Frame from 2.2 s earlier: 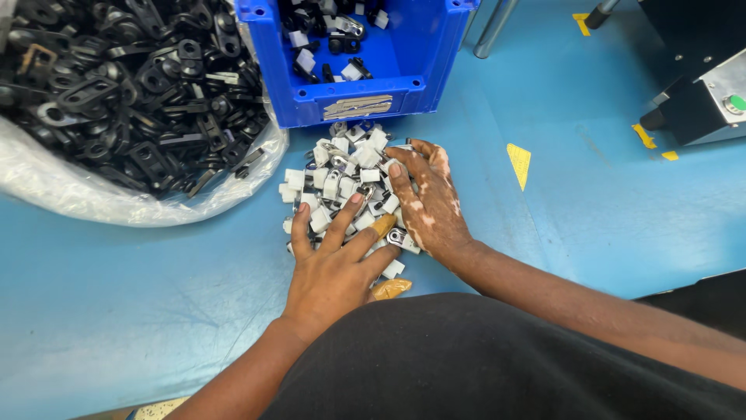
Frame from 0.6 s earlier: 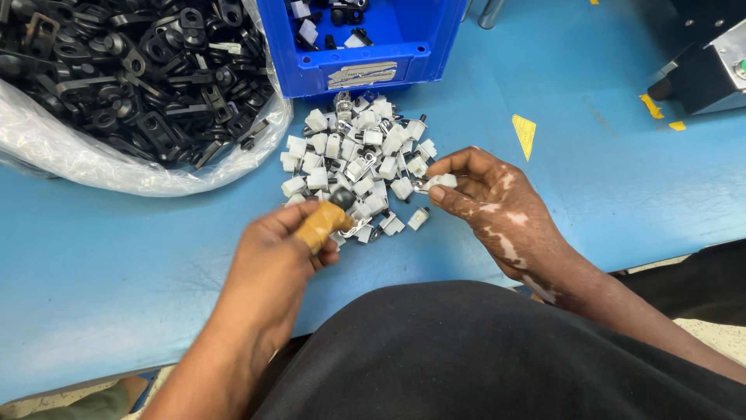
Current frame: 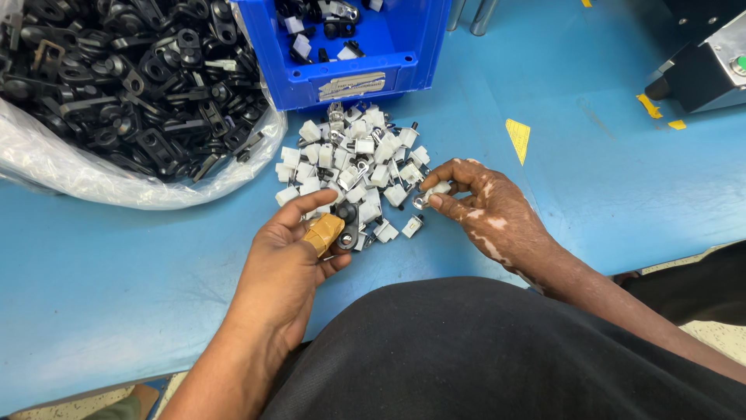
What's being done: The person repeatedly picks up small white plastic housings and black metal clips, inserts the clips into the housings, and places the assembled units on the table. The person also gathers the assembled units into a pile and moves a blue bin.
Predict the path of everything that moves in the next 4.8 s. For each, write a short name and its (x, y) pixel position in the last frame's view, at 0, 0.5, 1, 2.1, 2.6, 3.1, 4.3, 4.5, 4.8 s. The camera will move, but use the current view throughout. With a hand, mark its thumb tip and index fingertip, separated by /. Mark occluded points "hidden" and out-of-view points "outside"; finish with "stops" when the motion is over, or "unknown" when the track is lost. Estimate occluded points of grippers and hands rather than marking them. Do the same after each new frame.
white plastic housing with metal tab: (435, 191) (433, 183) (367, 178) (360, 175) (370, 170) (364, 170) (368, 166) (373, 165) (376, 157)
black oval clip: (346, 226) (341, 218) (317, 226) (331, 219) (341, 212) (338, 206) (349, 200) (354, 196) (352, 178)
left hand: (331, 235)/(341, 201) (326, 235)/(344, 179) (294, 214)/(312, 192) (305, 199)/(323, 187) (316, 182)/(338, 181) (315, 188)/(334, 177) (323, 196)/(343, 167) (324, 201)/(347, 164) (321, 177)/(350, 173)
right hand: (427, 204)/(424, 197) (428, 196)/(434, 183) (371, 191)/(360, 171) (361, 188)/(353, 168) (368, 178)/(362, 162) (363, 175)/(357, 163) (368, 179)/(363, 164) (376, 171)/(365, 156) (390, 169)/(377, 141)

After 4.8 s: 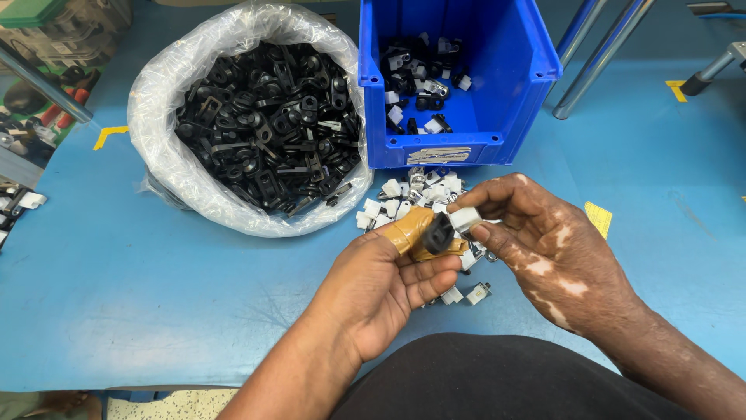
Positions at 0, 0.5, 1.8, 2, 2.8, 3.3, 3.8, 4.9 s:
white plastic housing with metal tab: (464, 219) (484, 171) (511, 168) (514, 177) (596, 153) (529, 170) (507, 185) (458, 136)
black oval clip: (438, 233) (465, 187) (482, 198) (488, 207) (538, 156) (516, 158) (494, 159) (464, 125)
left hand: (413, 228)/(437, 229) (442, 182)/(458, 169) (464, 187)/(463, 165) (473, 196)/(470, 172) (487, 154)/(485, 125) (484, 150)/(467, 114) (472, 150)/(468, 126) (331, 192)/(344, 179)
right hand: (475, 231)/(465, 206) (497, 187)/(489, 158) (499, 198)/(536, 151) (498, 205)/(536, 158) (555, 173)/(576, 136) (501, 180)/(522, 145) (492, 214)/(535, 168) (473, 285)/(470, 247)

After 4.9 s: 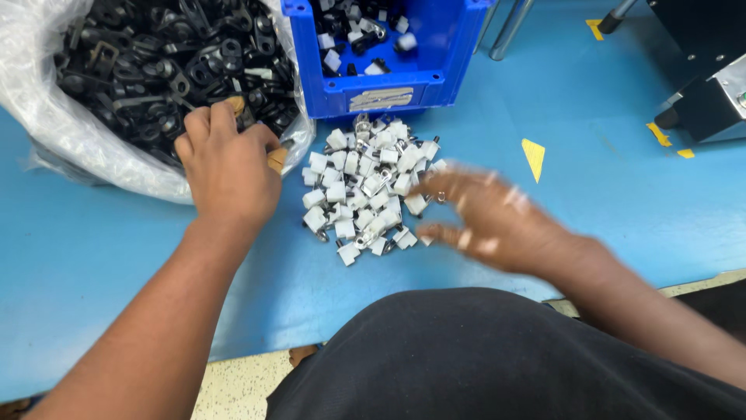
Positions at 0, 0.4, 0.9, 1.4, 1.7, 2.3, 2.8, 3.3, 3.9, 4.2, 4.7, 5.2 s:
white plastic housing with metal tab: (425, 238) (421, 234) (402, 122) (400, 121) (399, 132) (411, 62) (417, 89) (455, 59) (464, 79) (452, 82) (419, 119) (433, 141)
black oval clip: hidden (280, 157) (347, 147) (367, 143) (362, 138) (395, 115) (387, 151) (399, 93) (409, 86) (406, 86) (402, 84) (445, 101)
left hand: (255, 153)/(269, 137) (262, 169)/(264, 153) (338, 182)/(336, 143) (342, 145)/(376, 153) (347, 137)/(377, 141) (375, 109)/(368, 45) (375, 113)/(361, 77) (364, 62)/(365, 56) (373, 92)/(358, 63) (377, 89)/(358, 54) (372, 72)/(362, 32) (403, 106)/(399, 68)
right hand: (421, 238)/(416, 199) (423, 251)/(420, 237) (406, 151)/(409, 120) (412, 150)/(413, 107) (415, 151)/(406, 114) (413, 102)/(420, 52) (407, 132)/(442, 69) (419, 94)/(463, 44) (417, 104)/(435, 83) (411, 93)/(428, 54) (399, 160)/(446, 92) (402, 194)/(472, 120)

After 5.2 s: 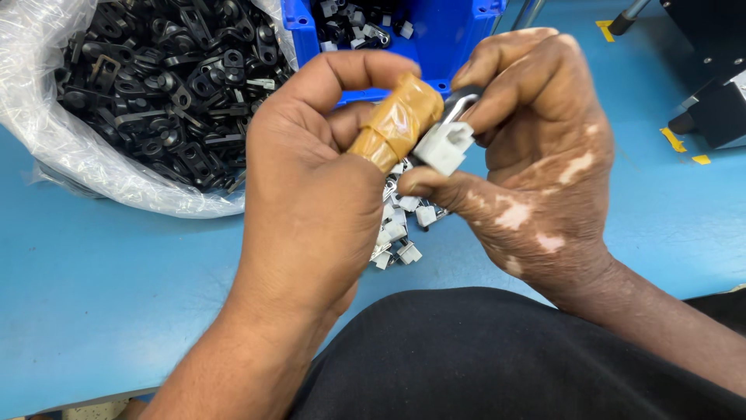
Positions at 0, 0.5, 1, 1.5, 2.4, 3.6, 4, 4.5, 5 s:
white plastic housing with metal tab: (444, 146) (455, 111) (394, 13) hidden hidden hidden hidden hidden hidden
black oval clip: (459, 107) (431, 100) hidden hidden hidden hidden hidden hidden hidden
white plastic housing with metal tab: (408, 253) (408, 253) (408, 253) (406, 245) (445, 175) (637, 117) (658, 78) (728, 61) outside
black oval clip: hidden hidden hidden (313, 206) (392, 187) (555, 157) (583, 101) (586, 141) (611, 132)
left hand: (416, 112)/(413, 73) (357, 189)/(352, 178) (224, 140)/(232, 122) (300, 193)/(309, 192) (365, 196)/(384, 171) (539, 131)/(545, 141) (580, 128)/(610, 71) (582, 113)/(589, 90) (620, 102)/(600, 81)
right hand: (414, 200)/(486, 126) (452, 169)/(448, 87) (419, 275)/(405, 238) (402, 248)/(397, 220) (453, 155)/(439, 159) (583, 152)/(580, 123) (610, 114)/(606, 94) (633, 132)/(665, 81) (648, 120)/(699, 77)

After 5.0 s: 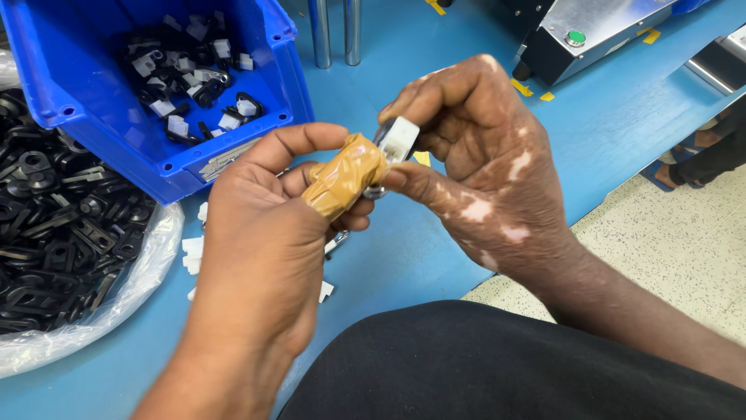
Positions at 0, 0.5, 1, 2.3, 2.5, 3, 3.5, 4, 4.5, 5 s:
white plastic housing with metal tab: (397, 140) (450, 98) (452, 93) (745, 151) outside outside outside outside hidden hidden
black oval clip: (375, 181) (401, 125) hidden outside outside outside outside outside hidden hidden
left hand: (371, 148)/(356, 122) (372, 101)/(365, 94) (384, 110)/(363, 74) (650, 164)/(662, 102) outside outside outside outside outside outside
right hand: (389, 170)/(420, 110) (425, 130)/(466, 72) (400, 123)/(415, 87) (697, 166)/outside outside outside outside outside outside outside

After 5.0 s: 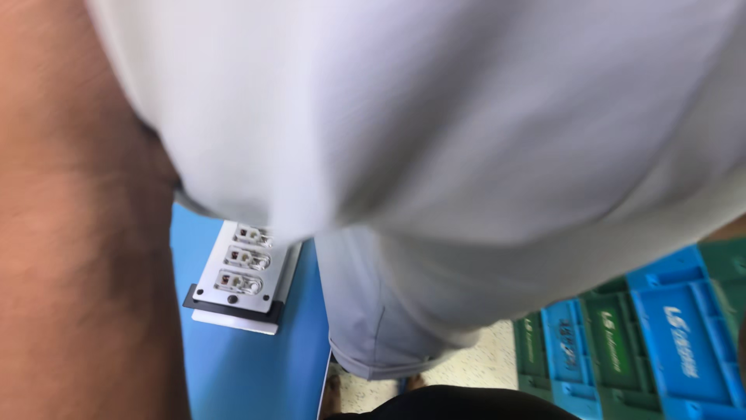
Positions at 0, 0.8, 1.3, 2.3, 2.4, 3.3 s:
white plastic housing with metal tab: hidden hidden (276, 190) hidden hidden outside
black oval clip: hidden hidden (300, 193) outside outside outside
left hand: (241, 35)/(246, 37) (176, 117)/(184, 113) (291, 235)/(288, 211) outside outside outside
right hand: (488, 215)/(492, 183) (417, 356)/(398, 333) (450, 276)/(438, 267) (358, 373)/(350, 360) outside/(327, 416) outside

